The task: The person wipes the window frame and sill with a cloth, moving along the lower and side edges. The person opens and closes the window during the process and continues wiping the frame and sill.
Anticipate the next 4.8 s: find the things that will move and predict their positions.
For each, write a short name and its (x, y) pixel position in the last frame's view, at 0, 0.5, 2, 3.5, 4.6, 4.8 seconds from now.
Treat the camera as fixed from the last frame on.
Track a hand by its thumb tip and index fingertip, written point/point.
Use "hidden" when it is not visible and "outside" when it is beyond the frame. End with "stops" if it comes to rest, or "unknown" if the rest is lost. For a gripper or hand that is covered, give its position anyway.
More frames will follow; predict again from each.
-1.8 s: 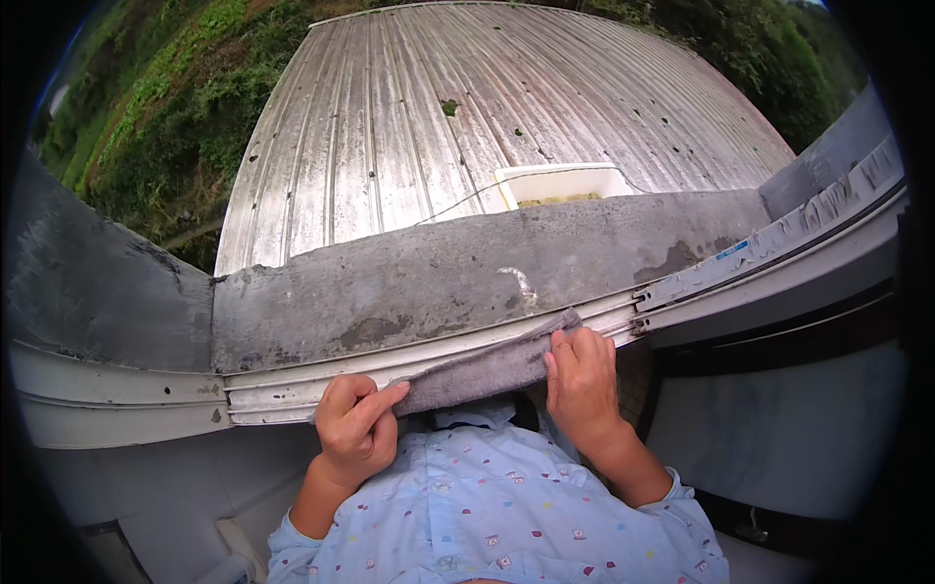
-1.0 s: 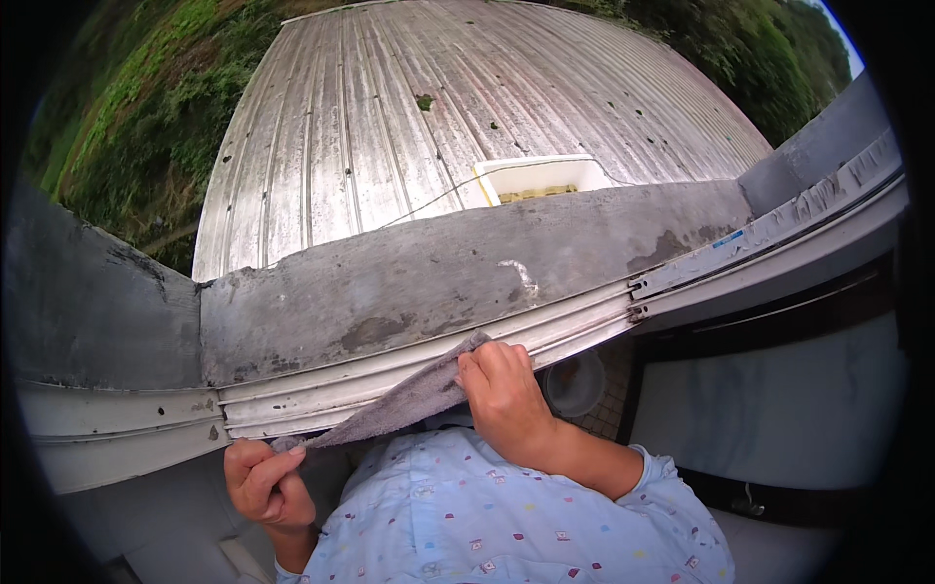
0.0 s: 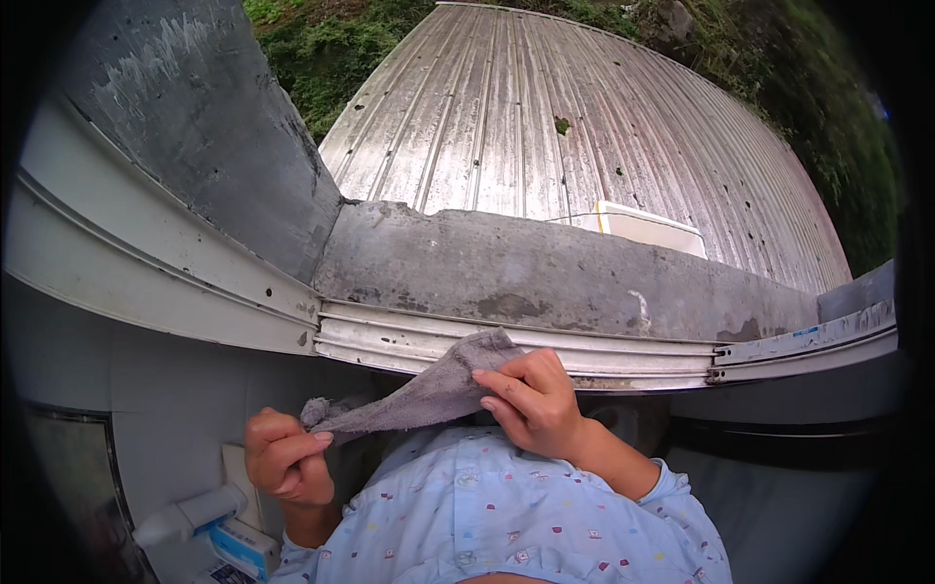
gray cleaning cloth: (432, 393) (295, 463) (637, 377) (636, 380) (600, 398) (593, 419)
left hand: (317, 437)/(322, 440) (220, 485)/(219, 489) (571, 354)/(602, 355) (587, 412)/(611, 409) (523, 436)/(551, 433) (528, 438)/(552, 433)
right hand: (484, 403)/(476, 372) (458, 459)/(441, 417) (694, 378)/(701, 368) (667, 377)/(675, 372) (630, 389)/(625, 390) (644, 413)/(636, 417)

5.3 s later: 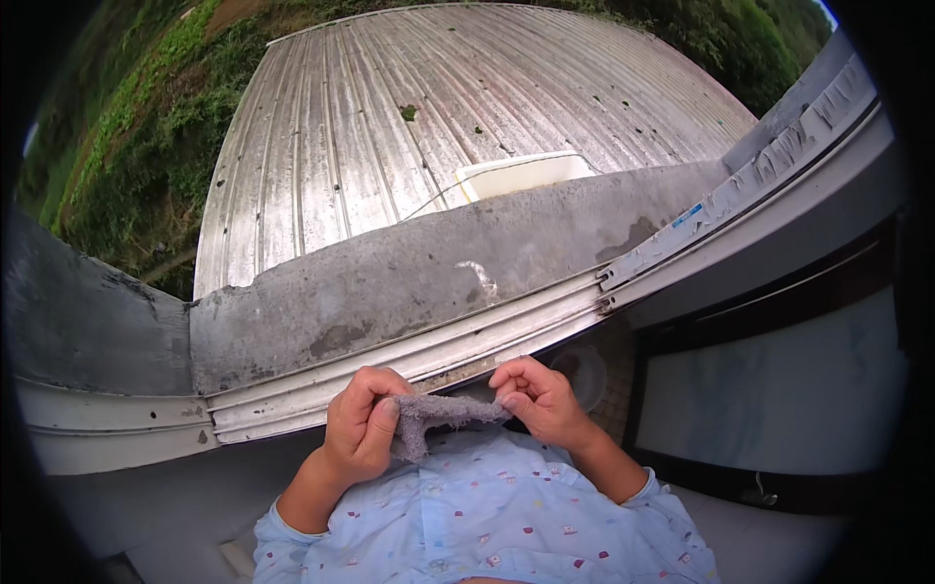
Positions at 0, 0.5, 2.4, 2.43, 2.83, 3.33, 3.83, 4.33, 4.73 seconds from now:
gray cleaning cloth: (443, 415) (512, 361) (330, 454) (323, 465) (307, 476) (406, 418) (469, 357) (473, 354) (462, 361)
left hand: (396, 401)/(403, 398) (435, 384)/(449, 376) (308, 460)/(299, 431) (298, 474)/(290, 446) (239, 474)/(251, 483) (299, 405)/(302, 405) (405, 349)/(405, 347) (430, 370)/(428, 362) (418, 368)/(420, 364)
right hand: (495, 403)/(494, 387) (559, 351)/(563, 322) (382, 455)/(377, 450) (373, 469)/(368, 464) (346, 462)/(346, 452) (500, 418)/(454, 383) (532, 332)/(516, 305) (478, 374)/(479, 336) (461, 380)/(437, 344)

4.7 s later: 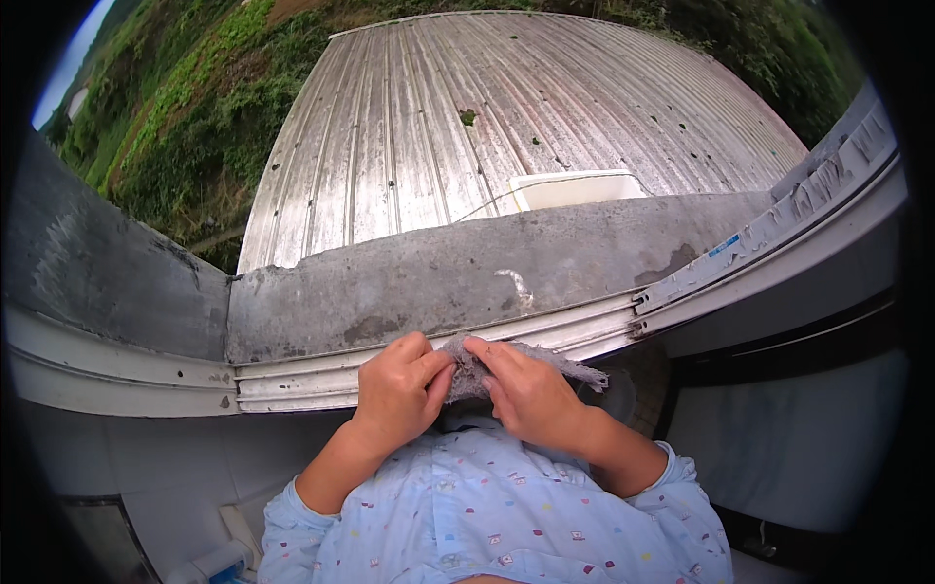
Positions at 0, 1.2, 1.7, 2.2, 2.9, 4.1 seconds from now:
gray cleaning cloth: (489, 365) (476, 374) (549, 409) (559, 406) (482, 394) (450, 359)
left hand: (445, 367)/(448, 362) (448, 380)/(450, 371) (514, 421)/(526, 408) (512, 429)/(518, 400) (364, 364)/(382, 361) (427, 386)/(439, 358)
right hand: (485, 384)/(467, 345) (503, 358)/(500, 358) (607, 399)/(597, 388) (578, 391)/(576, 370) (589, 390)/(574, 371) (469, 377)/(463, 357)

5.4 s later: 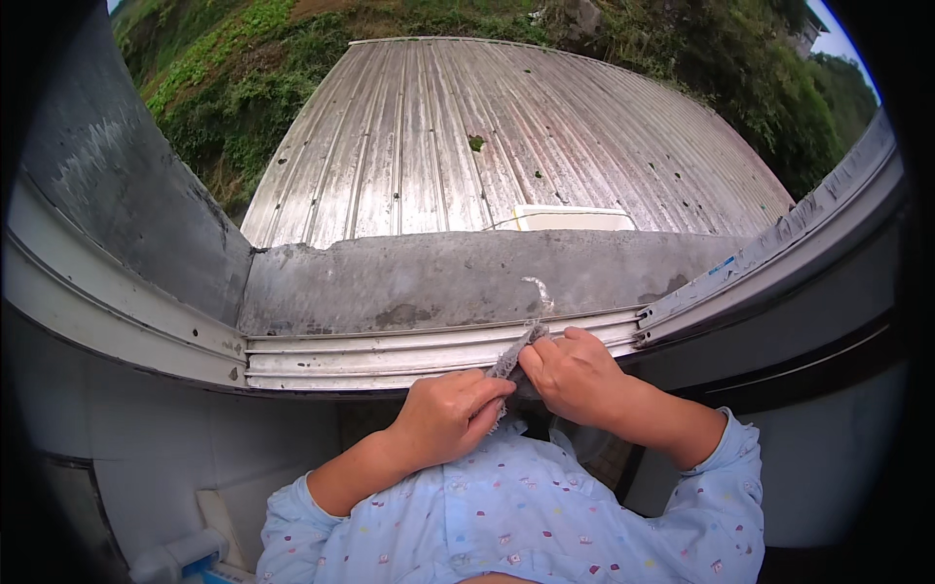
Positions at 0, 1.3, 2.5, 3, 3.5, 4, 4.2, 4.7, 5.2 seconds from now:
gray cleaning cloth: (514, 365) (527, 377) (397, 407) (479, 393) (425, 377) (449, 368) (458, 372) (467, 370) (442, 375)
left hand: (493, 402)/(509, 388) (465, 393)/(490, 377) (359, 436)/(386, 427) (395, 422)/(410, 411) (386, 403)/(379, 387) (443, 401)/(441, 383) (450, 400)/(448, 382) (458, 400)/(458, 378) (431, 399)/(429, 383)
right hand: (541, 372)/(544, 371) (580, 374)/(577, 360) (438, 402)/(434, 395) (548, 369)/(544, 361) (490, 394)/(481, 378) (474, 397)/(465, 374) (494, 392)/(483, 374) (494, 391)/(483, 381) (461, 389)/(455, 381)

